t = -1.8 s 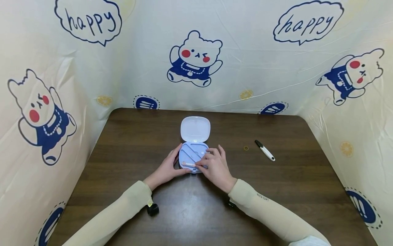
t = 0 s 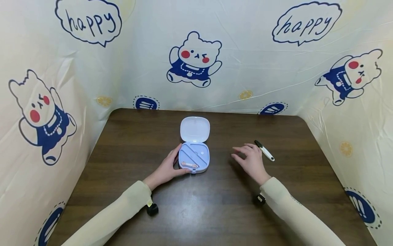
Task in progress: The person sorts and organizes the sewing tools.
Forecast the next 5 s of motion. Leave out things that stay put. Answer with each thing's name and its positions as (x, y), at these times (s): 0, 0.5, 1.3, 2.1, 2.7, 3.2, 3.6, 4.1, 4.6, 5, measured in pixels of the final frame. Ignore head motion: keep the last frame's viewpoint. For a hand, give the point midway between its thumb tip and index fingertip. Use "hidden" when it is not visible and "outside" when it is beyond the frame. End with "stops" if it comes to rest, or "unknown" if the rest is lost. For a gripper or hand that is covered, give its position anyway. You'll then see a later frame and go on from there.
small gold thimble ring: (245, 148) (245, 148) (245, 148) (243, 149) (238, 150) (230, 152) (222, 152) (215, 154) (208, 154) (201, 155)
right hand: (227, 153) (240, 148) (239, 149) (238, 149) (233, 151) (224, 152) (217, 154) (209, 155) (201, 156) (194, 157)

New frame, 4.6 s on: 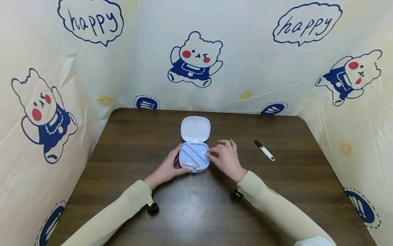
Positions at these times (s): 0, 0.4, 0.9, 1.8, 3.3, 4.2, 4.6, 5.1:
small gold thimble ring: (209, 154) (201, 155) (192, 157) (186, 158) stops
right hand: (202, 155) (194, 156) (185, 158) (180, 159) (197, 154) (227, 152) (244, 150) (262, 149)

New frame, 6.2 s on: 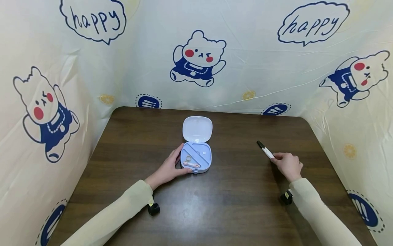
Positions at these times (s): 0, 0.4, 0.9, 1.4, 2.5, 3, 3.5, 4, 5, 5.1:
white thread snips with black cap: (266, 151) (267, 151) (267, 152) (263, 149) (245, 147) (235, 150) (226, 151) (217, 151) (200, 154) (200, 154)
right hand: (267, 157) (267, 158) (267, 158) (263, 155) (246, 154) (236, 157) (227, 158) (218, 158) (202, 160) (201, 160)

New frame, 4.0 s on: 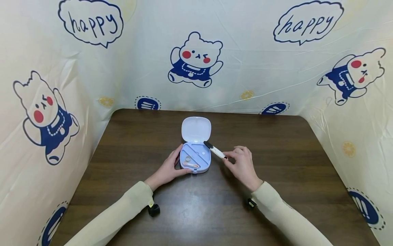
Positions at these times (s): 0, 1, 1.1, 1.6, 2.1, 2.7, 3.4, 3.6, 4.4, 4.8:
white thread snips with black cap: (216, 150) (199, 153) (198, 153) (196, 154) stops
right hand: (217, 158) (201, 160) (200, 160) (197, 160) (196, 161) (197, 162) (201, 153) (205, 142) (200, 117) (197, 117)

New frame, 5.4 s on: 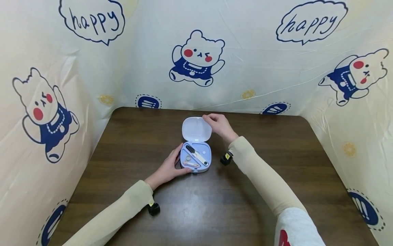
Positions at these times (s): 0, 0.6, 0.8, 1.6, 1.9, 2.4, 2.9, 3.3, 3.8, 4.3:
right hand: (197, 118) (197, 124) (197, 126) (196, 138) (196, 143) (195, 151) (194, 158) (194, 160) (193, 158) (193, 155)

